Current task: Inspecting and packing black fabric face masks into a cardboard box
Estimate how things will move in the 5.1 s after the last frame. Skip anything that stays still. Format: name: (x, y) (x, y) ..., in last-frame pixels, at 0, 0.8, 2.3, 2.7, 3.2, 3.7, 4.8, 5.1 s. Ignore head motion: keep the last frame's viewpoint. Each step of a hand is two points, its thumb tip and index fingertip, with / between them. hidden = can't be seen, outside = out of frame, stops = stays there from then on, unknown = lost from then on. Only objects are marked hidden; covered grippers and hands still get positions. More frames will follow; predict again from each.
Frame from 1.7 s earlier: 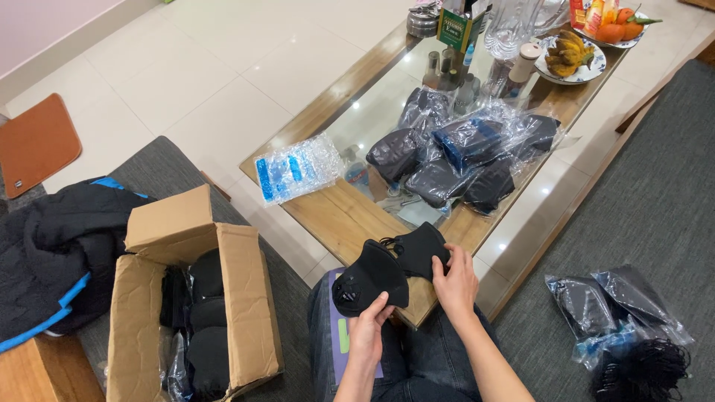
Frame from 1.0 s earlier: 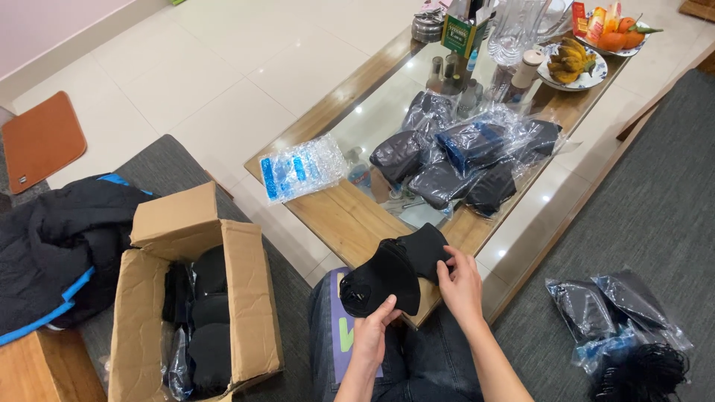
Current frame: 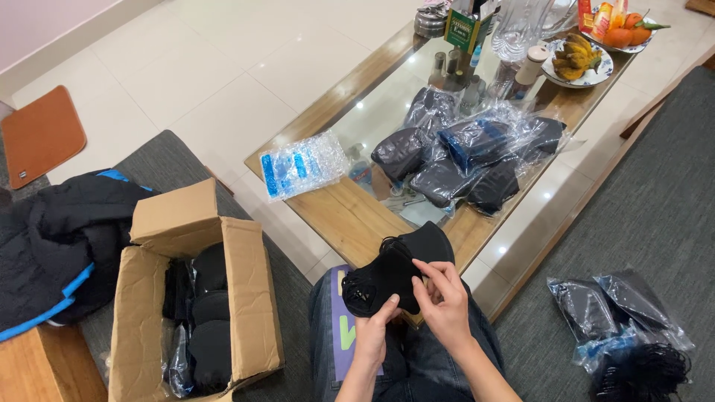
stack of black face masks: (380, 286) (368, 285) (374, 279) (380, 280) (379, 281) (376, 284) (358, 283) (354, 281)
black fabric face mask: (387, 280) (391, 267) (423, 248) (426, 247) (431, 244) (431, 244) (431, 244) hidden
black fabric face mask: hidden hidden hidden hidden hidden (384, 278) (396, 273) (425, 248)
left hand: (396, 297)/(387, 284) (393, 295)/(381, 282) (388, 292)/(377, 280) (395, 294)/(384, 279) (397, 296)/(386, 279) (395, 296)/(385, 286) (381, 293)/(370, 283) (373, 293)/(355, 281)
right hand: (416, 279)/(414, 261) (404, 291)/(401, 280) (437, 261)/(443, 248) (442, 262)/(443, 250) (405, 286)/(410, 261) (408, 283)/(409, 260) (419, 276)/(418, 272) (440, 258)/(442, 257)

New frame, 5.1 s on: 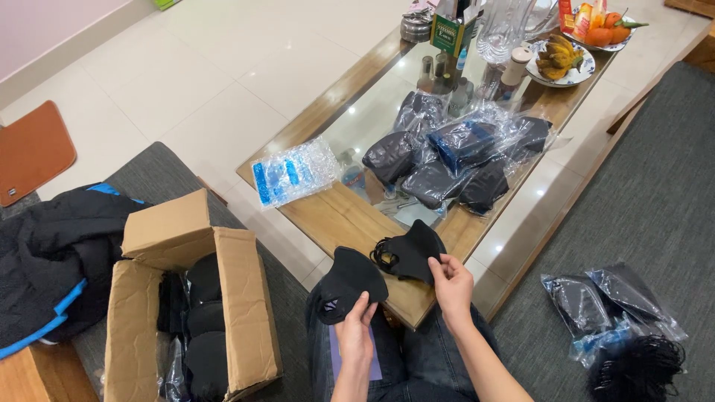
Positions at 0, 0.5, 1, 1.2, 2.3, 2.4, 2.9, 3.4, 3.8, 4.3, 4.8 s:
stack of black face masks: (349, 286) (359, 285) (370, 281) (374, 282) (373, 289) (373, 289) (366, 292) (353, 289) (352, 286) (365, 286) (377, 283)
black fabric face mask: hidden hidden hidden hidden (379, 281) (379, 281) (388, 269) (389, 271) (414, 251) (419, 250) (425, 252)
left hand: (367, 297)/(349, 285) (377, 296)/(359, 283) (386, 298)/(365, 282) (390, 297)/(373, 282) (393, 298)/(384, 289) (392, 297)/(383, 288) (398, 300)/(391, 291) (376, 298)/(360, 286) (370, 298)/(351, 286) (383, 299)/(369, 286) (392, 298)/(377, 283)
right hand: (433, 259)/(435, 258) (435, 262)/(441, 253) (433, 260)/(437, 250) (430, 263)/(431, 251) (408, 289)/(409, 264) (407, 291)/(408, 266) (406, 292)/(404, 283) (416, 276)/(419, 272) (434, 259)/(437, 261) (434, 261)/(443, 250) (431, 260)/(434, 250)

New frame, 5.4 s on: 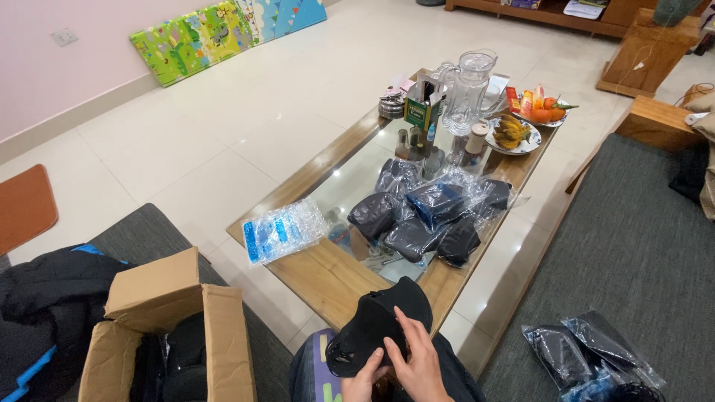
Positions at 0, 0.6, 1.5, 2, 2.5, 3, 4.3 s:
stack of black face masks: (364, 336) (353, 340) (336, 340) (343, 341) (350, 341) (362, 336) (362, 332)
black fabric face mask: (372, 328) (373, 319) (399, 302) (401, 304) (400, 303) (405, 297) (405, 297)
left hand: (381, 350)/(369, 337) (380, 348)/(370, 337) (356, 353)/(339, 343) (361, 357)/(344, 346) (367, 355)/(355, 343) (378, 353)/(369, 341) (380, 345)/(374, 337)
right hand: (388, 341)/(395, 309) (391, 342)/(391, 336) (415, 314)/(418, 312) (418, 315)/(431, 299) (418, 315)/(427, 305) (387, 336)/(394, 309) (390, 338)/(392, 311)

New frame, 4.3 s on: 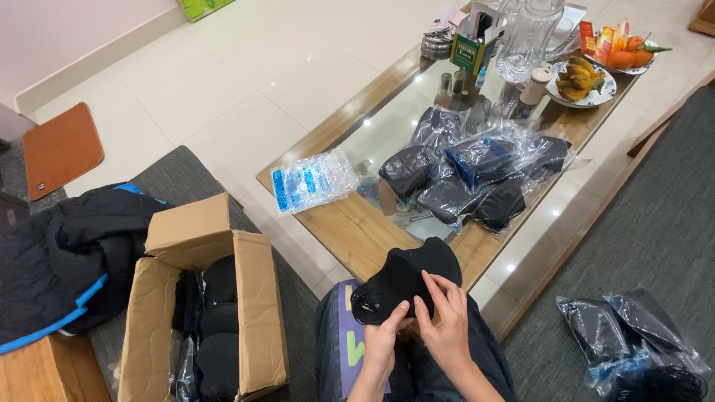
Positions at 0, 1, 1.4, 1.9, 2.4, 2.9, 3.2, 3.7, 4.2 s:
stack of black face masks: (389, 289) (369, 295) (358, 292) (374, 291) (383, 292) (389, 293) (386, 293) (386, 294) (374, 302)
black fabric face mask: (395, 283) (391, 284) (427, 265) (428, 264) (429, 263) (436, 260) stops
left hand: (406, 303)/(400, 294) (396, 307)/(389, 297) (377, 304)/(364, 294) (391, 307)/(381, 297) (399, 309)/(387, 296) (406, 311)/(398, 297) stops
right hand: (418, 299)/(422, 272) (418, 300)/(412, 294) (448, 274)/(449, 273) (447, 277)/(454, 264) (446, 276)/(449, 264) (416, 299)/(419, 276) (415, 300)/(421, 274) (418, 301)/(418, 280) (413, 304)/(411, 297)

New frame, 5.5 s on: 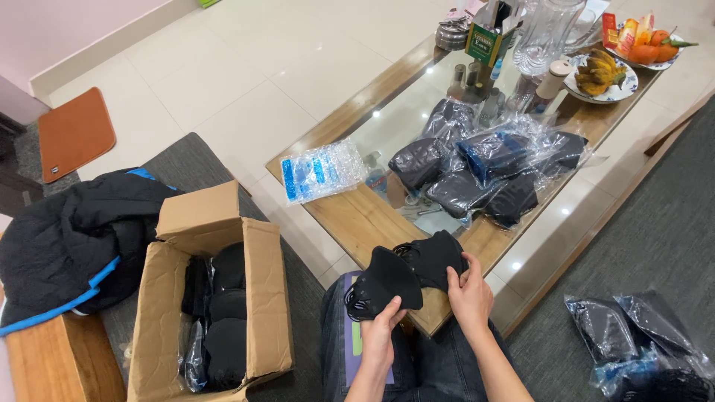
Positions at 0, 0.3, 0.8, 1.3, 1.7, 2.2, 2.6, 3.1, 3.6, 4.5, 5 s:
black fabric face mask: hidden hidden hidden hidden (397, 282) (403, 273) (396, 281) (401, 274) (404, 276) (436, 256) (447, 254)
left hand: (398, 300)/(388, 288) (406, 302)/(396, 290) (408, 302)/(401, 288) (407, 302)/(399, 288) (406, 301)/(400, 291) (407, 303)/(401, 295) (408, 302)/(400, 295) (408, 303)/(403, 294) (398, 301)/(385, 287) (404, 302)/(388, 285) (410, 305)/(398, 285)
right hand: (452, 270)/(462, 257) (451, 270)/(456, 259) (415, 295)/(425, 268) (421, 296)/(426, 268) (422, 297)/(421, 278) (417, 299)/(418, 295) (419, 298)/(418, 276) (417, 302)/(413, 293) (431, 283)/(432, 278) (450, 267)/(458, 255) (447, 273)/(445, 257)

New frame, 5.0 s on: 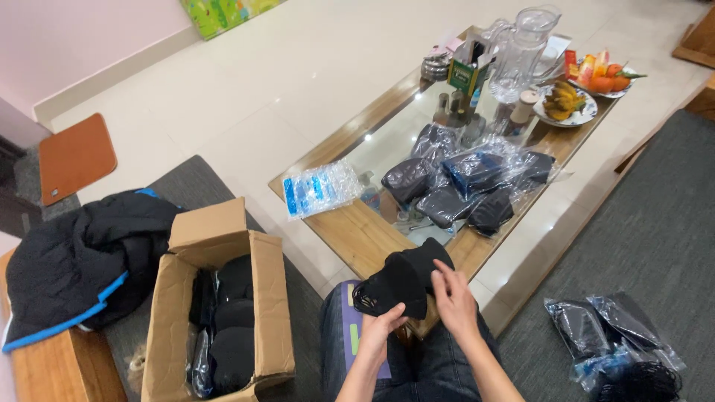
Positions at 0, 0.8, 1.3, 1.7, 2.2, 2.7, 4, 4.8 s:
stack of black face masks: (390, 288) (394, 279) (381, 289) (356, 279) (361, 271) (379, 275) (386, 268) (376, 274)
black fabric face mask: hidden (401, 274) (407, 270) (407, 263) (423, 263) (427, 262) (433, 247) (433, 247)
left hand: (404, 306)/(392, 289) (411, 297)/(401, 280) (406, 305)/(400, 291) (368, 293)/(356, 279) (370, 286)/(357, 272) (389, 289)/(378, 273) (403, 286)/(395, 274) (395, 294)/(385, 286)
right hand: (436, 275)/(434, 261) (422, 287)/(426, 260) (416, 300)/(415, 290) (425, 276)/(426, 277) (441, 275)/(447, 272) (438, 276)/(446, 261) (415, 283)/(417, 255) (411, 282)/(407, 278)

